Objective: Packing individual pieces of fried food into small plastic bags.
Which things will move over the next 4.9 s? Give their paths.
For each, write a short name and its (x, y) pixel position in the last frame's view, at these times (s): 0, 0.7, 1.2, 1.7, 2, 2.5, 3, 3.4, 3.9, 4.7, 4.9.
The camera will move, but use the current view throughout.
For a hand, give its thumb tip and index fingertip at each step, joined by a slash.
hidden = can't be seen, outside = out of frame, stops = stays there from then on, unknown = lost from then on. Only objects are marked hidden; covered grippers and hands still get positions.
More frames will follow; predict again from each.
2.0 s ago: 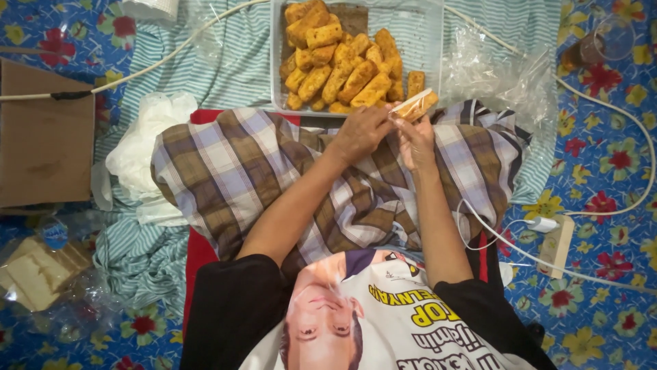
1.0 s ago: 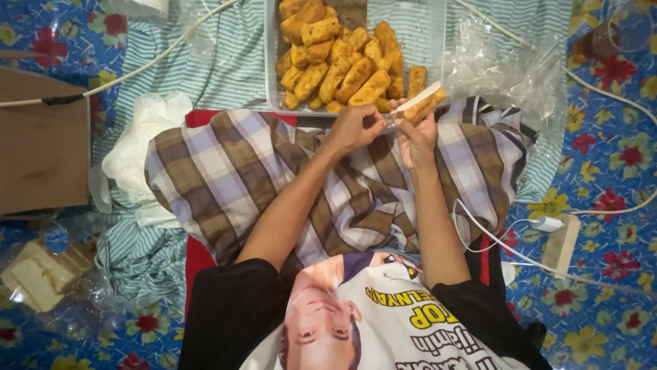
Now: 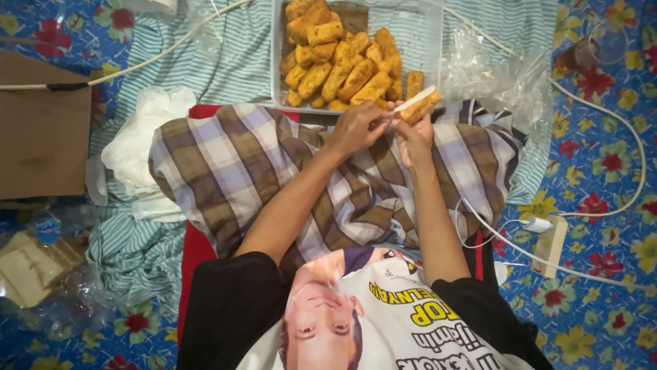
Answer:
left hand: (387, 125)/(390, 115) (395, 127)/(386, 126) (390, 130)/(390, 124) (390, 132)/(380, 119) (386, 136)/(378, 123) (384, 128)/(385, 125) (379, 139)/(375, 140) (383, 137)/(381, 135) (384, 133)/(379, 138) (378, 160)/(374, 148) (381, 142)/(377, 137)
right hand: (390, 123)/(413, 103) (416, 108)/(418, 95) (415, 107)/(415, 94) (394, 119)/(413, 101) (394, 119)/(415, 102) (387, 122)/(407, 101) stops

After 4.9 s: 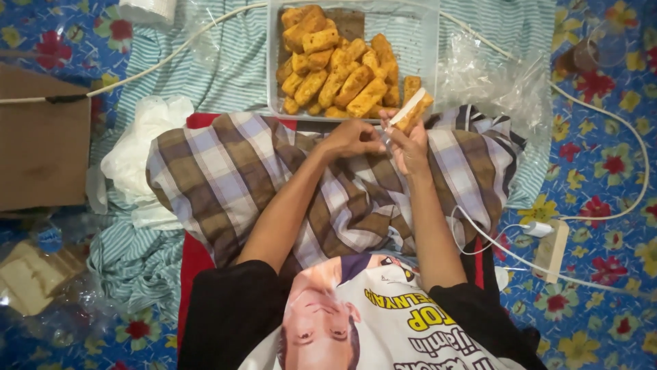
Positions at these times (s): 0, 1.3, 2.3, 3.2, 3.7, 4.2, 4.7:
fried snack on white tray in clear wrapper: (411, 110) (405, 112) (379, 126) (378, 132) stops
left hand: (381, 152)/(377, 147) (378, 145)/(376, 142) (375, 108)/(376, 92) (373, 108)/(372, 98) (370, 114)/(374, 104) (366, 108)/(372, 103) (365, 106)/(369, 103)
right hand: (385, 130)/(404, 112) (380, 136)/(399, 113) (368, 160)/(376, 119) (371, 166)/(372, 121) (374, 170)/(373, 131) stops

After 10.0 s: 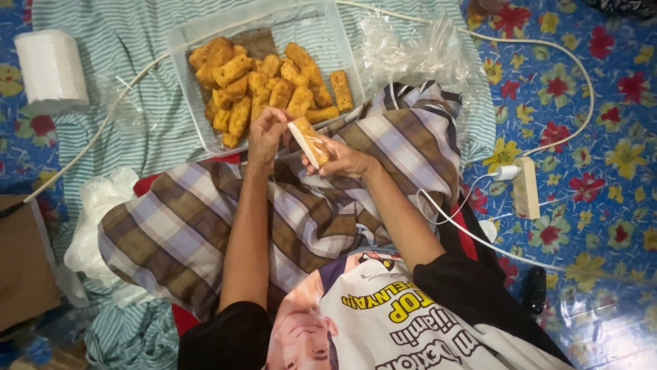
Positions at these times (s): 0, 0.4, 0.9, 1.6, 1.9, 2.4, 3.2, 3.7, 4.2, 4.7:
fried snack on white tray in clear wrapper: (308, 142) (310, 143) (308, 144) (306, 143) (307, 147) (308, 140) (319, 106) (314, 106) (314, 111) (317, 117)
left hand: (286, 122)/(286, 119) (288, 125)/(294, 118) (285, 125)/(287, 117) (286, 126)/(289, 119) (284, 124)/(284, 120) (283, 127)/(286, 112) (323, 147)/(316, 138) (316, 138)/(309, 139) (305, 129)/(296, 137) (303, 135)/(299, 142)
right hand: (321, 175)/(304, 140) (322, 175)/(304, 138) (321, 176)/(305, 140) (318, 176)/(301, 140) (319, 179)/(302, 146) (315, 174)/(304, 141) (308, 139)/(313, 105) (320, 109)/(312, 111) (321, 117)/(311, 109) (324, 126)/(313, 116)

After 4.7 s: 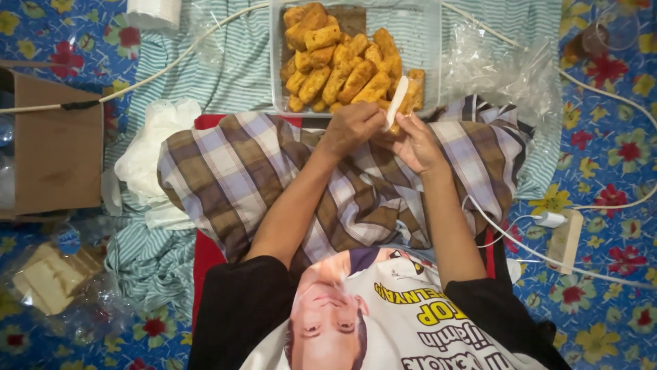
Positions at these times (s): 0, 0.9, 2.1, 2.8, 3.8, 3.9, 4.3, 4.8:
fried snack on white tray in clear wrapper: (400, 104) (391, 111) (381, 127) (402, 105) outside outside outside outside
left hand: (387, 115)/(378, 121) (384, 110)/(372, 110) (369, 109)/(383, 100) (391, 133)/(379, 108) (330, 10)/outside outside outside outside
right hand: (400, 115)/(391, 103) (388, 128)/(385, 109) (372, 150)/(377, 122) (391, 120)/(395, 99) (384, 111)/(371, 93) (381, 112)/(368, 93) stops

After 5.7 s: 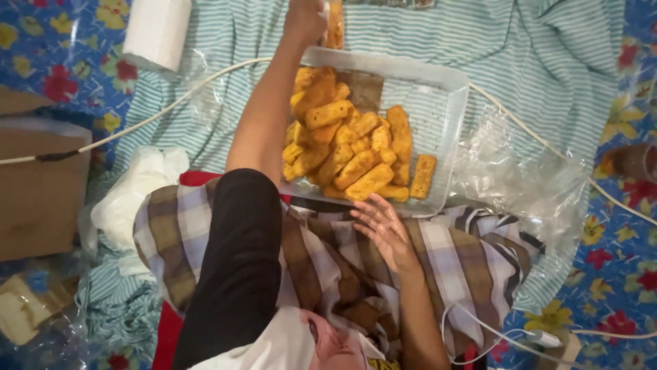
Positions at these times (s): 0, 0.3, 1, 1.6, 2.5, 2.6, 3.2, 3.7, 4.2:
fried snack on white tray in clear wrapper: (333, 24) (332, 8) (333, 20) (331, 69) (331, 69) (331, 69) hidden hidden hidden
small empty clear plastic bag: hidden hidden hidden (204, 87) (238, 84) (255, 87) (396, 204) (393, 223) (387, 236)
left hand: (322, 27)/(324, 20) (344, 38)/(336, 35) (338, 22)/(329, 16) (197, 91)/(197, 92) (233, 101)/(228, 102) (245, 106)/(242, 101) (372, 222)/(372, 211) (380, 207)/(374, 196) (384, 216)/(384, 214)
right hand: (380, 228)/(373, 193) (377, 229)/(371, 196) (377, 229)/(371, 195) (391, 226)/(384, 199) (404, 230)/(398, 203) (405, 230)/(399, 202) (432, 210)/(426, 193) (413, 204)/(411, 194) (428, 207)/(409, 185)

